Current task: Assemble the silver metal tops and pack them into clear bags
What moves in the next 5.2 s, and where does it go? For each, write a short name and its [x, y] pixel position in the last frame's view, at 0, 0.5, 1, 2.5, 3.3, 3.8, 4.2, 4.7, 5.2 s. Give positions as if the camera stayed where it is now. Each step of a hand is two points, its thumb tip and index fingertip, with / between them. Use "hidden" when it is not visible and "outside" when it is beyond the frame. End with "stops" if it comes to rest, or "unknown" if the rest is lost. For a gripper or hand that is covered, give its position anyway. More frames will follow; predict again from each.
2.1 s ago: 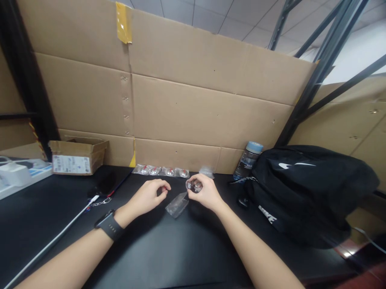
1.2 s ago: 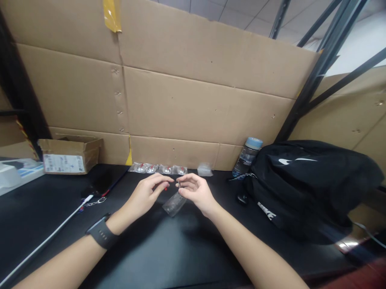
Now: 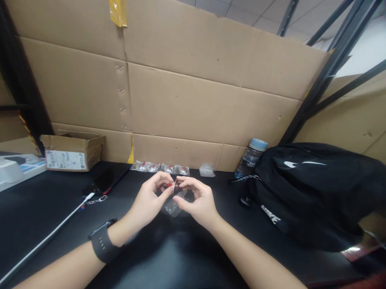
silver metal disc: [176, 187] [176, 188] [171, 210] [173, 196] [177, 185] [178, 189] [179, 191] [180, 193] [176, 190]
red plastic peg: [171, 185] [171, 187] [173, 211] [173, 196] [172, 189] [174, 192] [174, 194] [176, 194] [182, 190]
left hand: [175, 186]/[172, 184] [173, 186]/[170, 184] [166, 179]/[168, 180] [172, 205]/[180, 187] [176, 194]/[173, 176] [178, 198]/[175, 179] [179, 200]/[177, 180] [181, 202]/[181, 185] [178, 199]/[180, 183]
right hand: [175, 199]/[180, 188] [179, 191]/[177, 189] [184, 187]/[182, 188] [185, 198]/[181, 193] [183, 193]/[180, 182] [184, 193]/[180, 189] [184, 195]/[181, 194] [184, 196]/[183, 196] [189, 191]/[188, 192]

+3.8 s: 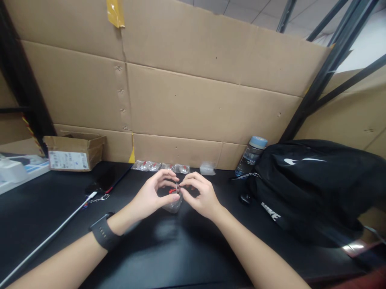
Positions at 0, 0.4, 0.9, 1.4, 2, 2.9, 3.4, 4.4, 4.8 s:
silver metal disc: [177, 187] [178, 190] [180, 191] [176, 188] [185, 206] [189, 218] stops
silver metal disc: hidden hidden hidden hidden hidden hidden [197, 183] [175, 184] [174, 185]
red plastic peg: [174, 190] [174, 192] [176, 192] [182, 188] [188, 200] [191, 215] stops
left hand: [178, 196]/[175, 177] [179, 198]/[176, 179] [181, 200]/[181, 183] [178, 197]/[179, 181] [177, 215]/[182, 187] [156, 179]/[162, 176] [153, 188]/[151, 189] [174, 185]/[176, 187] [175, 184]/[176, 186]
right hand: [183, 191]/[179, 187] [183, 193]/[181, 192] [184, 194]/[183, 194] [189, 189]/[188, 190] [192, 200]/[191, 200] [197, 191]/[194, 190] [198, 187]/[194, 180] [177, 195]/[178, 184] [173, 196]/[178, 186]

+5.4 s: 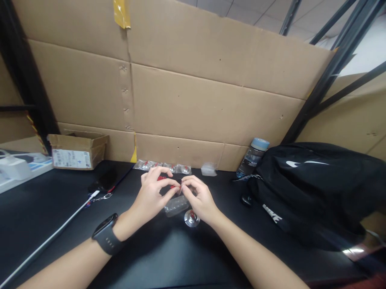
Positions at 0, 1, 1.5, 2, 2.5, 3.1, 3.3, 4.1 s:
silver metal disc: [192, 218] [191, 218] [188, 208] [182, 187] [182, 188] [182, 206] [183, 201] [196, 198]
silver metal disc: [181, 188] [174, 191] [177, 186] [179, 186] [179, 188] [179, 207] [181, 201] hidden
red plastic peg: [194, 216] [193, 207] [193, 202] [186, 187] [186, 187] [186, 203] [187, 198] hidden
red plastic peg: [177, 189] [176, 189] [172, 185] [176, 186] [176, 190] [177, 211] [178, 207] hidden
small clear plastic bag: [177, 206] [177, 206] [177, 206] [177, 206] [177, 206] [177, 194] [177, 187] [182, 193]
left hand: [177, 186]/[177, 187] [177, 188]/[178, 188] [175, 183]/[174, 186] [178, 185]/[177, 185] [178, 185]/[178, 185] [161, 215]/[176, 205] [162, 211]/[172, 208] [174, 215]/[187, 208]
right hand: [183, 186]/[180, 191] [190, 221]/[192, 209] [191, 207]/[191, 207] [184, 188]/[183, 186] [179, 201]/[179, 180] [184, 217]/[174, 202] [185, 212]/[177, 195] [194, 211]/[192, 198]

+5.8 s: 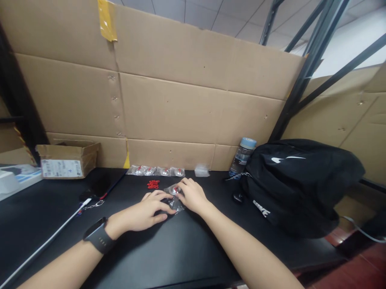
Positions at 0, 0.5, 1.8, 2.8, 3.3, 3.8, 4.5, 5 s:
small clear plastic bag: [176, 197] [178, 197] [176, 196] [173, 195] [173, 194] [176, 173] [169, 172] [174, 172]
left hand: [166, 216]/[175, 216] [170, 199]/[170, 195] [166, 197]/[170, 193] [166, 191]/[166, 194] [164, 196]/[166, 195] [148, 181]/[150, 176] [150, 187]/[152, 183] [148, 184]/[150, 183]
right hand: [178, 194]/[177, 190] [183, 198]/[181, 192] [179, 205]/[174, 195] [178, 198]/[175, 192] [178, 197]/[176, 193] [183, 176]/[184, 168] [180, 171]/[179, 168] [200, 186]/[201, 183]

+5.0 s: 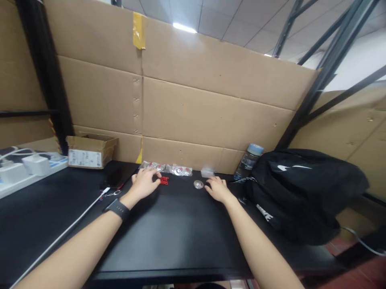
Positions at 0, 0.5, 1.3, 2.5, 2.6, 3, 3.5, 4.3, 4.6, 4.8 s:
silver metal disc: [198, 185] [198, 185] [198, 185] [199, 184] [201, 182] [187, 181] [182, 183] [181, 179] [181, 181] [182, 183]
red plastic peg: hidden hidden hidden [169, 175] [171, 175] [179, 181] [179, 184] [182, 184] stops
left hand: [160, 179]/[161, 178] [162, 181]/[163, 180] [157, 182]/[159, 181] [168, 176]/[165, 178] [170, 177]/[167, 179] [178, 181]/[177, 182] [179, 184]/[180, 184] [178, 183]/[179, 184] [177, 181]/[179, 182] [179, 184]/[180, 185]
right hand: [207, 185]/[207, 183] [207, 183]/[206, 181] [186, 203]/[180, 194] [202, 188]/[201, 179] [201, 186]/[202, 178] [187, 189]/[191, 176] [182, 192]/[187, 178] [185, 190]/[187, 179] [187, 188]/[189, 177] [188, 186]/[190, 178]

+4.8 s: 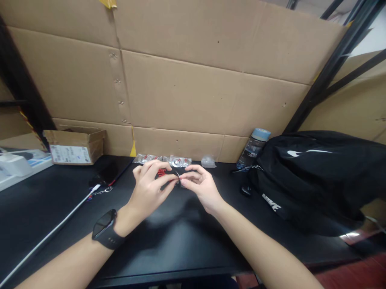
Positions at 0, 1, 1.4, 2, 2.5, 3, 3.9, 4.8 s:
silver metal disc: [177, 177] [186, 204] stops
silver metal disc: hidden [200, 175] [200, 176] [200, 177] [192, 168] [177, 178] [177, 180] [175, 192]
red plastic peg: [180, 178] [188, 199] [186, 203] stops
red plastic peg: hidden hidden [162, 180] [165, 171] [172, 172] [174, 175] [177, 178] [179, 188]
left hand: [173, 178]/[176, 179] [158, 179]/[162, 175] [159, 179]/[159, 180] [162, 173]/[162, 175] [169, 172]/[170, 172] [174, 177]/[176, 177] [172, 178]/[175, 178] [179, 189]/[178, 191]
right hand: [183, 181]/[186, 171] [190, 196]/[185, 191] [199, 180]/[198, 174] [199, 179]/[198, 174] [194, 174]/[195, 163] [177, 188]/[180, 174] [185, 179]/[188, 174] [184, 185]/[179, 179]

